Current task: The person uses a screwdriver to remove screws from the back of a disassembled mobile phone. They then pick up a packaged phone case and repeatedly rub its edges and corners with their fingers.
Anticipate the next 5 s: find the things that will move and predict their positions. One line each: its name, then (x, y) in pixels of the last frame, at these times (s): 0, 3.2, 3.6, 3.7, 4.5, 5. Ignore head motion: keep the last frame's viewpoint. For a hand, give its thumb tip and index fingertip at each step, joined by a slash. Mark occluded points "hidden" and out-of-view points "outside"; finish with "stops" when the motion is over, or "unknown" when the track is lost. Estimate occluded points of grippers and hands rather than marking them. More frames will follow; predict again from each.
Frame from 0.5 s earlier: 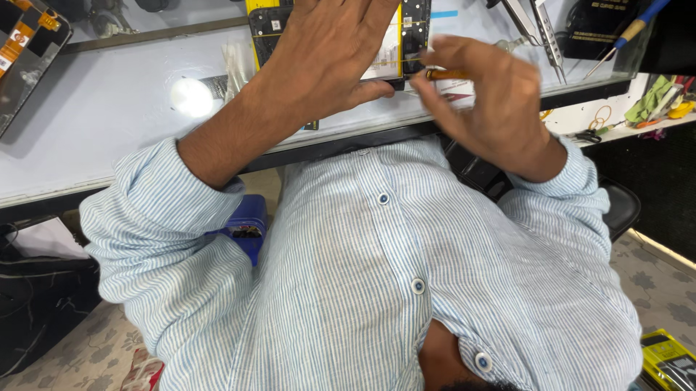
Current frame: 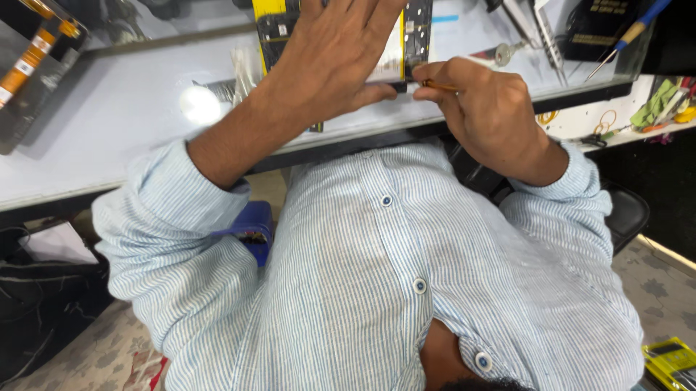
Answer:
black phone with yellow rubber bands: hidden (375, 32) (454, 3) (438, 10) (422, 32) (414, 34)
gold precision screwdriver: (444, 86) hidden hidden hidden outside outside
right hand: (417, 93)/(432, 74) (373, 64)/(372, 8) outside outside (406, 41)/outside (406, 48)/outside

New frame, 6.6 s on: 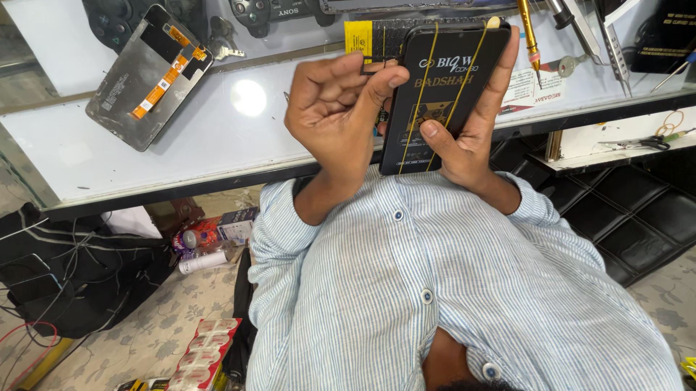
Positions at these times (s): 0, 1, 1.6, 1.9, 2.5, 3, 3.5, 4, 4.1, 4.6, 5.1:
black phone with yellow rubber bands: (443, 98) (425, 92) (445, 108) (446, 113) (437, 119) (433, 125) (429, 128) (431, 126) (432, 125) (451, 129) (444, 135)
black SIM tray: (377, 64) (361, 73) (382, 131) (388, 137) (380, 138) (378, 138) hidden hidden hidden (374, 154) (393, 160)
red and white SIM card: hidden hidden hidden hidden hidden hidden hidden (376, 132) (378, 136) (373, 153) (394, 161)
left hand: (384, 73)/(357, 59) (370, 94)/(349, 81) (407, 135)/(374, 132) (403, 144)/(376, 141) (378, 153)/(373, 144) (383, 147)/(377, 139) (370, 127)/(377, 131) (370, 129)/(366, 138) (371, 134)/(367, 142) (379, 163)/(377, 160) (387, 171)/(390, 174)
right hand: (422, 113)/(525, 29) (427, 113)/(474, 15) (462, 128)/(449, 20) (465, 132)/(449, 26) (450, 139)/(453, 31) (452, 139)/(432, 44) (450, 138)/(404, 54) (447, 132)/(394, 58) (450, 130)/(396, 62) (474, 126)/(396, 66) (473, 143)/(395, 69)

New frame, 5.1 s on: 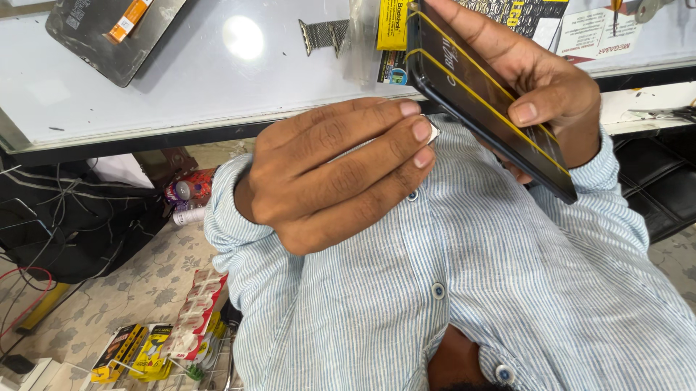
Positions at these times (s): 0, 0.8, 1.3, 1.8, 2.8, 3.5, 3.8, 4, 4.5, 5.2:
black phone with yellow rubber bands: (487, 98) (477, 100) (468, 90) (481, 104) (476, 139) (478, 150) (475, 153) (474, 151) (476, 151) (481, 16)
black SIM tray: (431, 131) (423, 131) hidden hidden hidden hidden hidden hidden hidden outside
left hand: (420, 145)/(426, 149) (414, 147)/(420, 155) (397, 113)/(406, 106) (436, 133)/(434, 129) (430, 200)/(452, 197) (428, 213)/(447, 207) (429, 216)/(445, 209) (430, 217)/(443, 207) (426, 208)/(425, 201) (402, 58)/outside
right hand: (523, 111)/(434, 6) (499, 119)/(445, 4) (485, 110)/outside (481, 122)/(435, 18) (483, 154)/(404, 69) (489, 168)/(401, 82) (489, 171)/(398, 86) (487, 171)/(398, 84) (484, 174)/(401, 75) (458, 64)/outside

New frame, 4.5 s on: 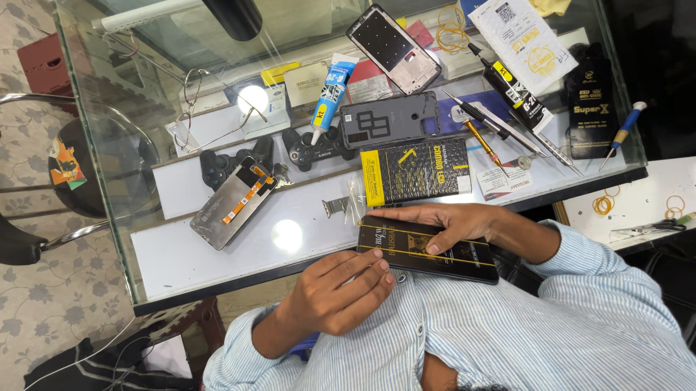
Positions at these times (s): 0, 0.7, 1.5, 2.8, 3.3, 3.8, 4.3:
black phone with yellow rubber bands: (427, 249) (396, 176) (393, 212) (396, 229) stops
black SIM tray: hidden (342, 175) (353, 203) hidden hidden hidden hidden
left hand: (389, 281)/(386, 276) (353, 197)/(328, 162) (356, 204)/(354, 193) (351, 230)/(352, 225) (355, 232)/(357, 219) (355, 234)/(356, 221) (356, 236)/(341, 205)
right hand: (428, 257)/(372, 215) (395, 199)/(424, 127) (388, 206)/(382, 188) (385, 242)/(378, 226) (384, 237)/(379, 225) (382, 241)/(377, 228) (384, 243)/(379, 228)

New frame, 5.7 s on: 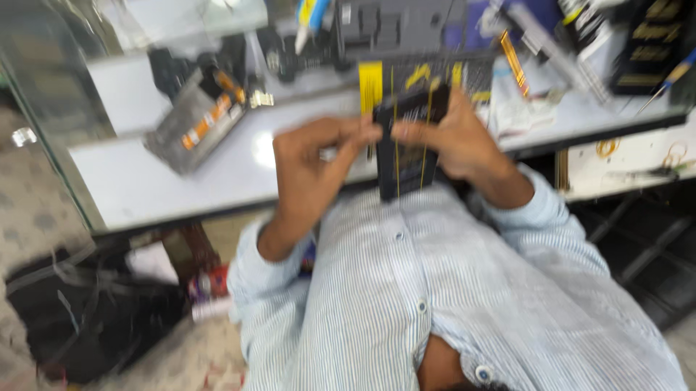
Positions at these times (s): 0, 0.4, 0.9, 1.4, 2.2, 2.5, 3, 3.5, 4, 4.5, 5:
black phone with yellow rubber bands: (411, 139) (414, 127) (415, 126) (413, 129) (425, 129) (451, 141) (456, 145) (447, 161) (434, 154) (433, 150) (430, 145)
black SIM tray: hidden hidden hidden hidden (359, 106) (377, 108) hidden hidden hidden hidden hidden
red and white SIM card: hidden hidden hidden hidden (365, 104) (385, 108) hidden hidden hidden hidden hidden
left hand: (375, 135)/(370, 121) (373, 112)/(373, 99) (374, 122)/(372, 101) (369, 129)/(369, 108) (355, 100)/(363, 88) (377, 104)/(381, 99) (389, 107)/(393, 92) (426, 143)/(423, 93) (417, 148)/(412, 128) (394, 160)/(394, 131) (384, 154)/(383, 135)
right hand: (397, 131)/(391, 112) (399, 115)/(398, 94) (401, 118)/(400, 93) (400, 121)/(396, 101) (430, 102)/(417, 97) (469, 101)/(413, 80) (484, 121)/(413, 97) (481, 117)/(409, 128) (455, 163)/(403, 120) (432, 169)/(378, 116) (424, 172)/(374, 111)

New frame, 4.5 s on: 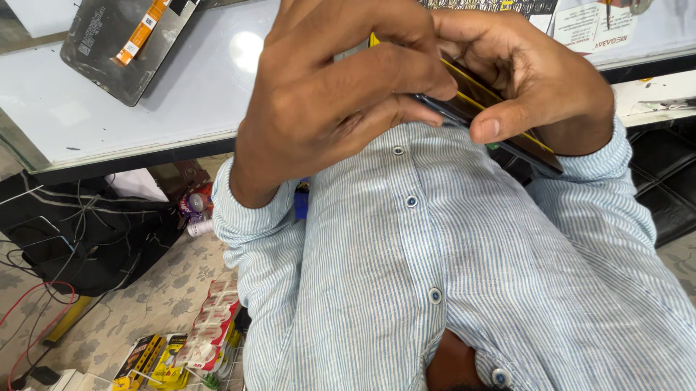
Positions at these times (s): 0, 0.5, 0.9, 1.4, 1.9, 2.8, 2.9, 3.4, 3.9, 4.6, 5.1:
black phone with yellow rubber bands: (484, 111) (481, 103) (476, 104) (546, 73) (519, 74) (496, 53) (496, 52) (491, 45) (468, 69) (464, 83) (457, 83)
black SIM tray: hidden hidden hidden hidden hidden (438, 31) (437, 33) (422, 46) (435, 61) (451, 95) (439, 87)
left hand: (427, 126)/(434, 85) (415, 120)/(417, 92) (414, 119)/(410, 101) (393, 25)/(389, 14) unknown
right hand: (476, 136)/(399, 43) (462, 136)/(394, 35) (459, 141)/(392, 48) (566, 18)/(547, 30) (548, 23)/(529, 33) (479, 80)/outside (474, 83)/outside (447, 91)/outside (463, 87)/outside (465, 104)/outside (456, 101)/outside

